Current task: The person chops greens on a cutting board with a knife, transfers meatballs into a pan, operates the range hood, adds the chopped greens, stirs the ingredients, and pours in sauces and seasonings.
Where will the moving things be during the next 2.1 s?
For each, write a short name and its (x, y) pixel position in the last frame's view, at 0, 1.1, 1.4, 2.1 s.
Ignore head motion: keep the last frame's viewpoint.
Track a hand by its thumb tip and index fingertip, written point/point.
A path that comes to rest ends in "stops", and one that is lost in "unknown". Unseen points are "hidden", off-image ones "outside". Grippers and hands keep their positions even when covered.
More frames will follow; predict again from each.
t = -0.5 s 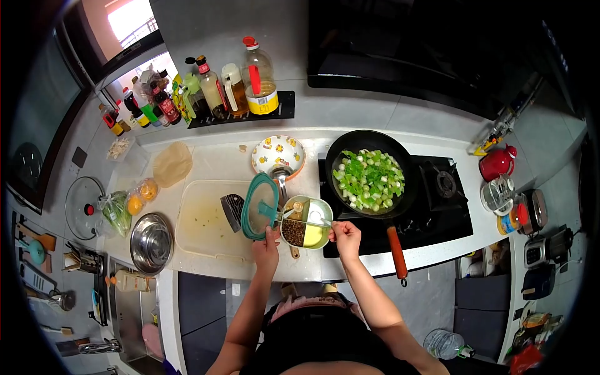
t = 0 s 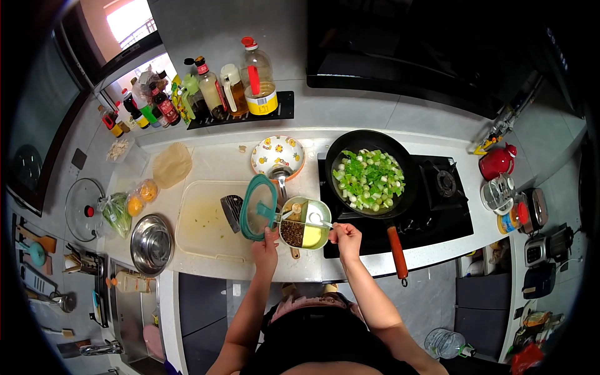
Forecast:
small seasoning spoon: (321, 223) (324, 219) (370, 190) (313, 232)
right hand: (335, 223)/(334, 227) (341, 221)/(340, 225) (380, 199)/(378, 201) (322, 238)/(324, 239)

